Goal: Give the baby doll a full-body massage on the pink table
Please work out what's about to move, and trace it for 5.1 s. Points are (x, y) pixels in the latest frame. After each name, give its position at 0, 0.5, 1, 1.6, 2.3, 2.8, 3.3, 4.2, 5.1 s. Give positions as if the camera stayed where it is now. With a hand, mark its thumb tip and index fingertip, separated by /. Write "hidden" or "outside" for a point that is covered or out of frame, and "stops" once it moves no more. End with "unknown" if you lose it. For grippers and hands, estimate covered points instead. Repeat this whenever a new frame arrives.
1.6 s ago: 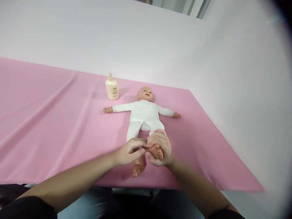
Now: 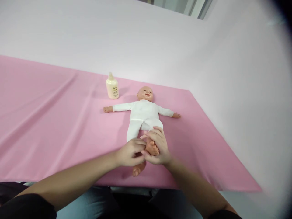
left hand: (149, 156)/(151, 156) (149, 156)/(152, 155) (149, 156)/(149, 156) (148, 153)/(147, 154) (151, 156)/(149, 151) (142, 139)/(145, 141) (143, 138)/(144, 140) (145, 138)/(145, 140) (150, 158)/(151, 137)
right hand: (143, 151)/(143, 134) (149, 148)/(145, 145) (158, 148)/(146, 146) (141, 150)/(146, 138) (151, 153)/(146, 147) (143, 140)/(143, 133) (143, 140)/(146, 141) (143, 160)/(146, 151) (151, 164)/(147, 158)

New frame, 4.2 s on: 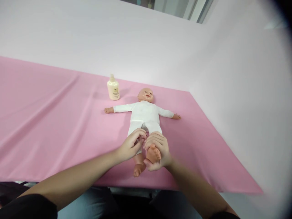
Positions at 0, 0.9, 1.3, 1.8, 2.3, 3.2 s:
left hand: (145, 139)/(146, 141) (151, 159)/(152, 138) (152, 163)/(154, 138) (150, 162)/(155, 140) (150, 157)/(153, 133) (142, 132)/(148, 134)
right hand: (143, 161)/(147, 152) (151, 164)/(148, 158) (152, 161)/(141, 152) (150, 159)/(140, 157) (143, 161)/(143, 132) (148, 156)/(146, 144)

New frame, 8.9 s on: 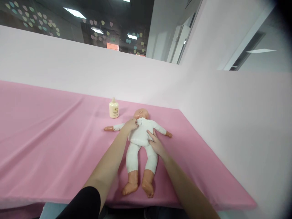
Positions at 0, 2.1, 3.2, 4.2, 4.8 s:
left hand: (138, 126)/(138, 125) (148, 142)/(153, 138) (147, 140)/(147, 143) (141, 131)/(143, 134) (144, 132)/(147, 127)
right hand: (149, 142)/(147, 131) (141, 140)/(138, 132) (140, 126)/(140, 120) (142, 133)/(145, 126) (140, 138)/(136, 132)

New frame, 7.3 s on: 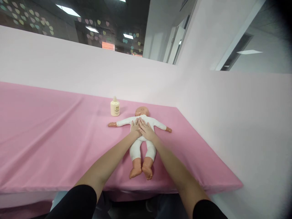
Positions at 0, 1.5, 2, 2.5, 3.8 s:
left hand: (145, 129)/(145, 120) (140, 133)/(142, 130) (142, 133)/(143, 134) (143, 129)/(142, 129) (142, 123)/(142, 123)
right hand: (139, 128)/(139, 120) (144, 132)/(144, 126) unknown

